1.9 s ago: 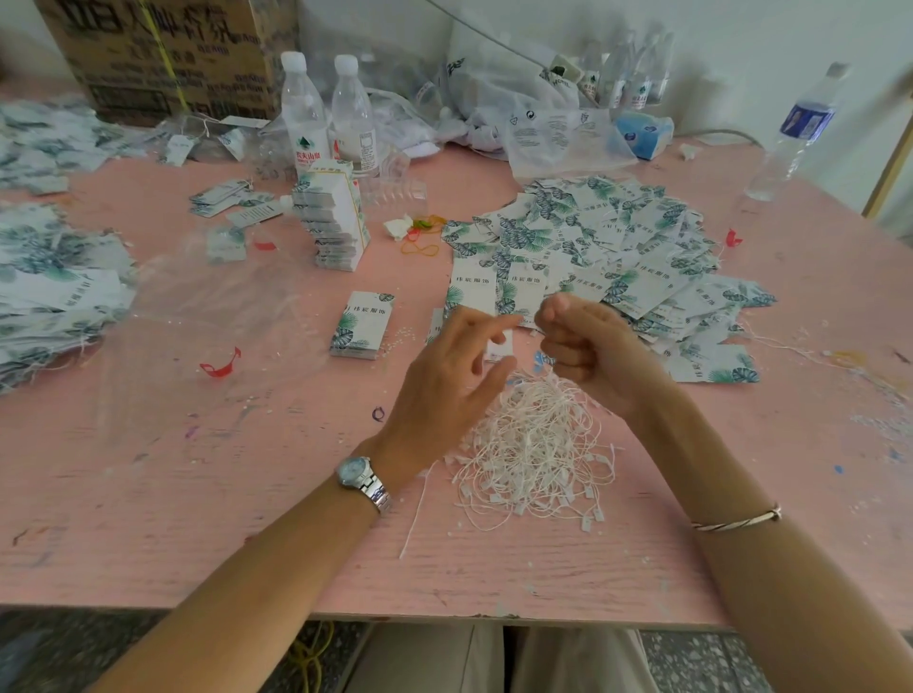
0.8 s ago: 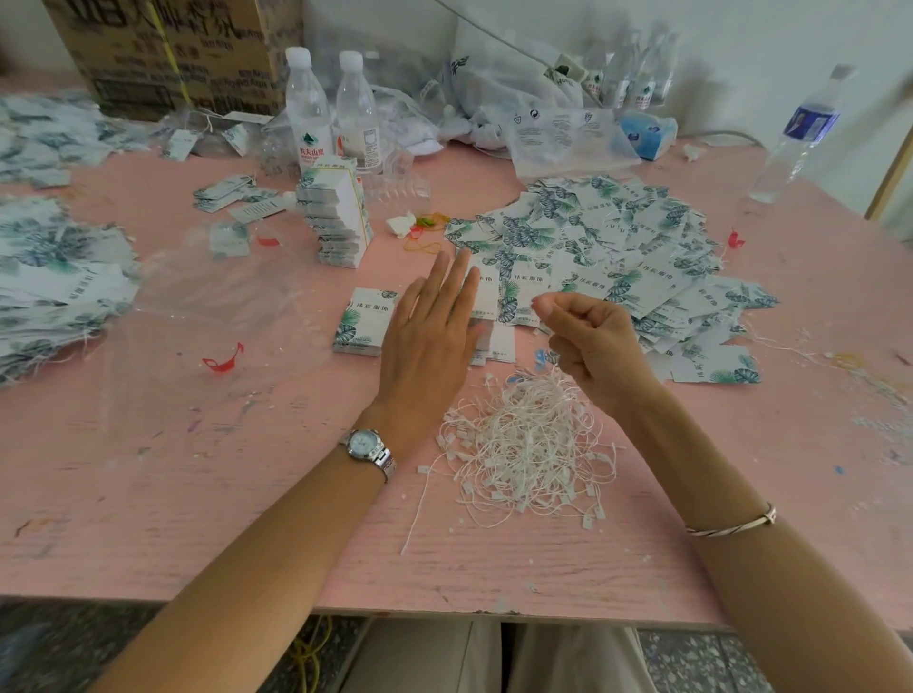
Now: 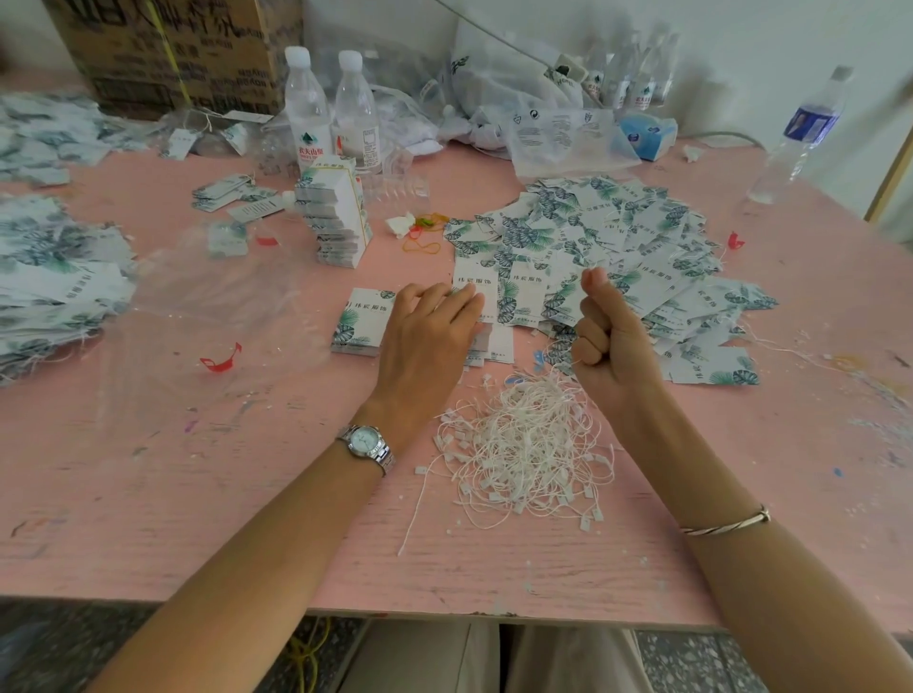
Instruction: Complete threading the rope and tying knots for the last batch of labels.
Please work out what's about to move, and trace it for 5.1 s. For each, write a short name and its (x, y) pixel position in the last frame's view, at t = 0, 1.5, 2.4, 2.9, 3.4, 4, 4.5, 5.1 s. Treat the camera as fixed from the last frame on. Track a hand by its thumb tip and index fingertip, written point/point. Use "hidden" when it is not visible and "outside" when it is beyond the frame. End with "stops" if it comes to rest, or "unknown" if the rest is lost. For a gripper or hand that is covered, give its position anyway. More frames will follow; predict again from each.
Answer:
white paper tag with green print: (478, 284) (512, 323) (478, 363) (493, 375) (494, 381) (492, 383) stops
white tag string: (588, 274) (545, 313) (517, 316) (515, 323) (506, 326) (504, 327) (508, 330) (518, 332)
left hand: (469, 320)/(470, 295) (525, 353)/(514, 334) (469, 315)/(473, 318) (497, 327)/(495, 330) (498, 336)/(498, 331) (500, 336)/(500, 334) (498, 333)/(495, 328) (492, 330)/(489, 332)
right hand: (594, 277)/(583, 280) (531, 309)/(529, 315) (518, 321)/(521, 330) (514, 330)/(503, 335) (511, 339)/(502, 338) (509, 341)/(502, 340) (510, 339)/(503, 340) (521, 307)/(492, 300)

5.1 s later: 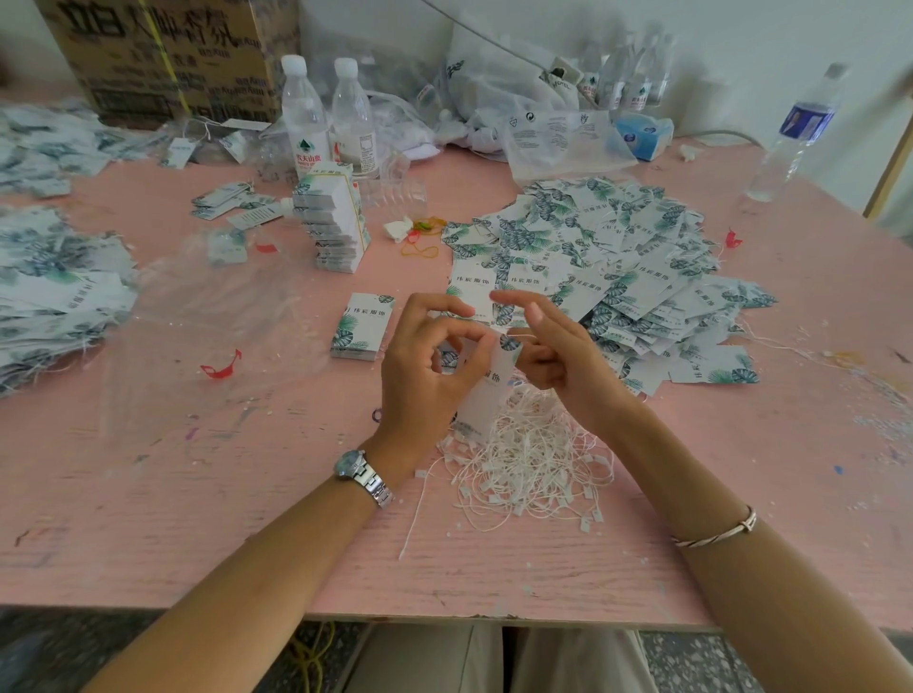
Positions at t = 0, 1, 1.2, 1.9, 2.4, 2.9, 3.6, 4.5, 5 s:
white paper tag with green print: (362, 323) (362, 323) (362, 323) (362, 323) (362, 323) (362, 323) (362, 323) (384, 318) (380, 313)
white tag string: (515, 334) (499, 331) (497, 330) stops
left hand: (489, 333)/(486, 335) (456, 306)/(460, 287) (420, 305)/(400, 257) (396, 340)/(368, 295) (378, 350)/(376, 345) (378, 288)/(375, 290) (387, 307)/(371, 314) (411, 341)/(384, 324) (392, 333)/(382, 327)
right hand: (518, 309)/(489, 303) (501, 335)/(499, 344) (499, 335)/(499, 343) (501, 336)/(501, 344) (500, 340)/(502, 347) stops

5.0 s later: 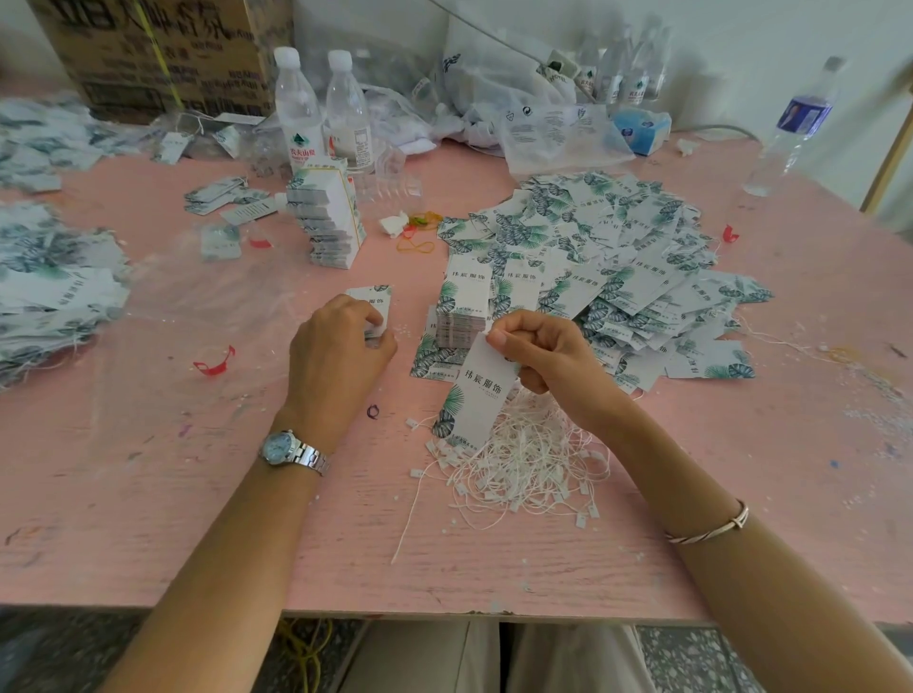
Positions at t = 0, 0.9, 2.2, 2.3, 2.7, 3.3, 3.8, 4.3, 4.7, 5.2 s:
white paper tag with green print: (476, 390) (477, 390) (475, 392) (474, 391) (473, 374) (473, 373) (464, 402) (477, 397) (456, 407) (448, 414)
white paper tag with green print: (371, 307) (359, 315) (332, 288) (336, 271) (386, 246) (468, 283) (449, 319) (450, 329) (485, 371) (483, 383)
white tag string: (488, 330) (489, 329) (487, 330) (486, 330) (499, 318) (505, 314) (490, 337) (495, 322) stops
left hand: (387, 329)/(377, 322) (362, 317)/(323, 322) (322, 284)/(316, 314) (327, 273)/(329, 315) (406, 284)/(420, 302) (467, 325)/(458, 345) (461, 307)/(463, 308) (438, 305)/(443, 293) (469, 325)/(468, 326) (488, 337)/(477, 331)
right hand: (493, 335)/(492, 347) (493, 336)/(493, 347) (491, 336)/(488, 348) (492, 334)/(488, 348) (501, 321)/(496, 335) (509, 312)/(504, 327) (491, 334)/(485, 348) (501, 320)/(490, 328) (500, 329)/(488, 337) (493, 337)/(478, 336)

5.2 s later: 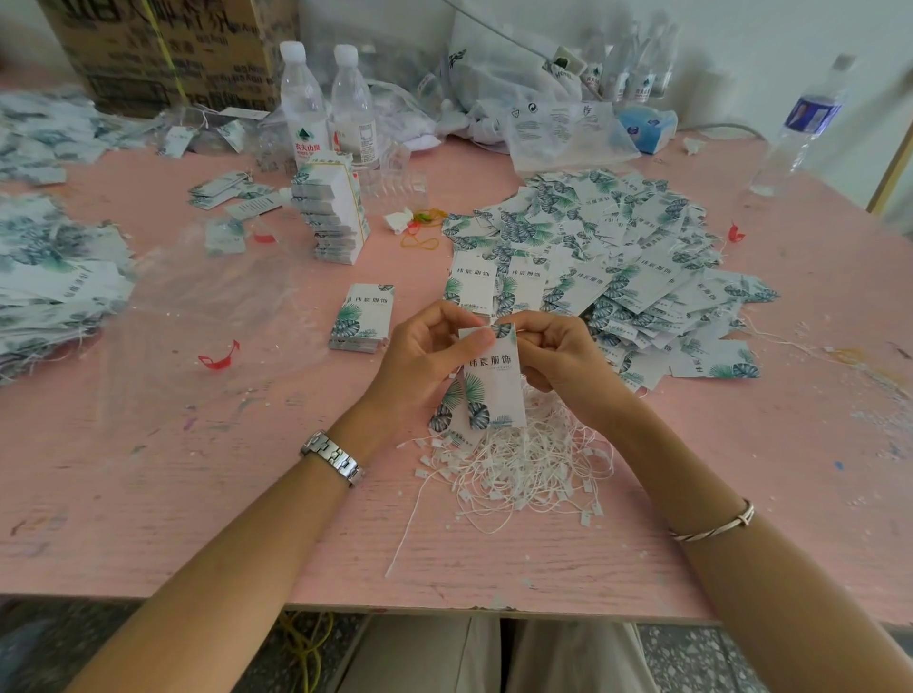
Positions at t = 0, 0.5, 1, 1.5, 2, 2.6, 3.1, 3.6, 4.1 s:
white paper tag with green print: (452, 410) (456, 407) (472, 400) (483, 393) (503, 367) (472, 349) (487, 386) (489, 384) (473, 385)
white paper tag with green print: (494, 377) (482, 387) (481, 390) (467, 361) (485, 364) (488, 368) (491, 382) (492, 381) (475, 382)
left hand: (493, 334)/(482, 328) (492, 331)/(484, 325) (487, 331)/(480, 328) (467, 315)/(469, 316) (446, 295)/(448, 306) (459, 305)/(467, 289) (469, 308)/(477, 302) (451, 293)/(451, 296) (456, 305)/(458, 308)
right hand: (498, 334)/(483, 333) (502, 332)/(490, 334) (500, 333)/(490, 339) (535, 321)/(529, 314) (553, 313)/(552, 303) (541, 307)/(526, 282) (535, 299)/(524, 305) (541, 293)/(542, 306) (515, 315)/(513, 317)

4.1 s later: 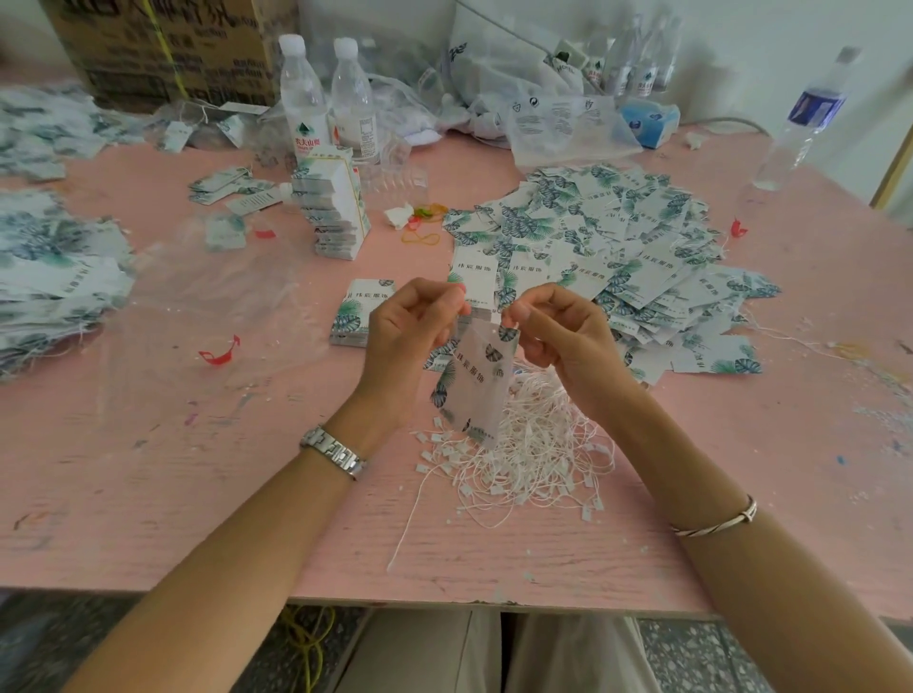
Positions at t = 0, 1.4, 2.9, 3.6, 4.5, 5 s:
white paper tag with green print: (474, 380) (475, 400) (469, 407) (476, 406) (509, 387) (502, 374)
white paper tag with green print: (476, 377) (481, 396) (473, 402) (474, 403) (506, 384) (502, 371)
white tag string: (489, 313) (498, 329) (503, 333) (507, 340) (554, 307) (567, 293)
left hand: (457, 300)/(459, 303) (494, 337)/(492, 340) (500, 333)/(488, 339) (504, 332)/(489, 337) (500, 337)/(522, 316) (507, 345)/(511, 330)
right hand: (516, 310)/(514, 312) (502, 324)/(499, 322) (506, 321)/(493, 327) (506, 330)/(502, 325) (568, 284)/(571, 269) (584, 272)/(597, 265)

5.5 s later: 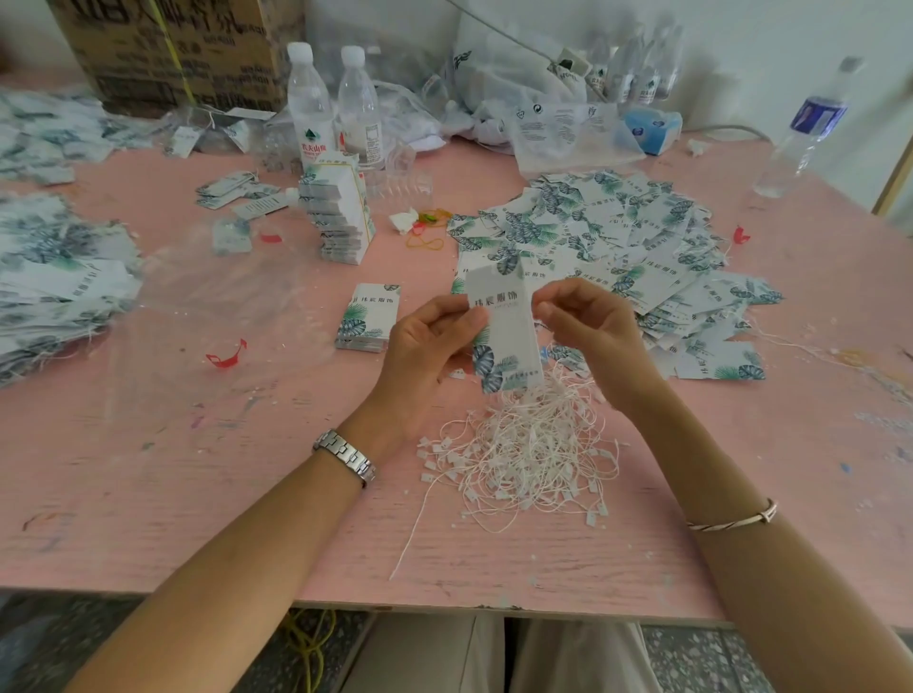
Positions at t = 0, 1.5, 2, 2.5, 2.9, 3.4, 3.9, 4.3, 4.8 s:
white paper tag with green print: (505, 327) (635, 279) (627, 278) hidden hidden hidden hidden hidden hidden
white paper tag with green print: (504, 326) (635, 278) (620, 288) (620, 288) (620, 288) (620, 288) (620, 288) (620, 288) hidden
white tag string: hidden hidden hidden hidden (498, 385) (511, 354) (513, 350) (502, 334) (552, 305)
left hand: (491, 317)/(486, 305) (477, 316)/(471, 315) (482, 319)/(479, 320) (484, 320)/(480, 320) (494, 329)/(491, 331) (507, 339)/(510, 343) (509, 347)/(508, 352) (489, 323)/(499, 334) (503, 335)/(503, 356)
right hand: (539, 310)/(536, 301) (639, 289)/(640, 291) (623, 282)/(627, 290) (493, 379)/(493, 369) (500, 380)/(507, 385) (503, 344)/(521, 354) (507, 330)/(518, 348) (511, 328)/(518, 348) (616, 275)/(610, 297)

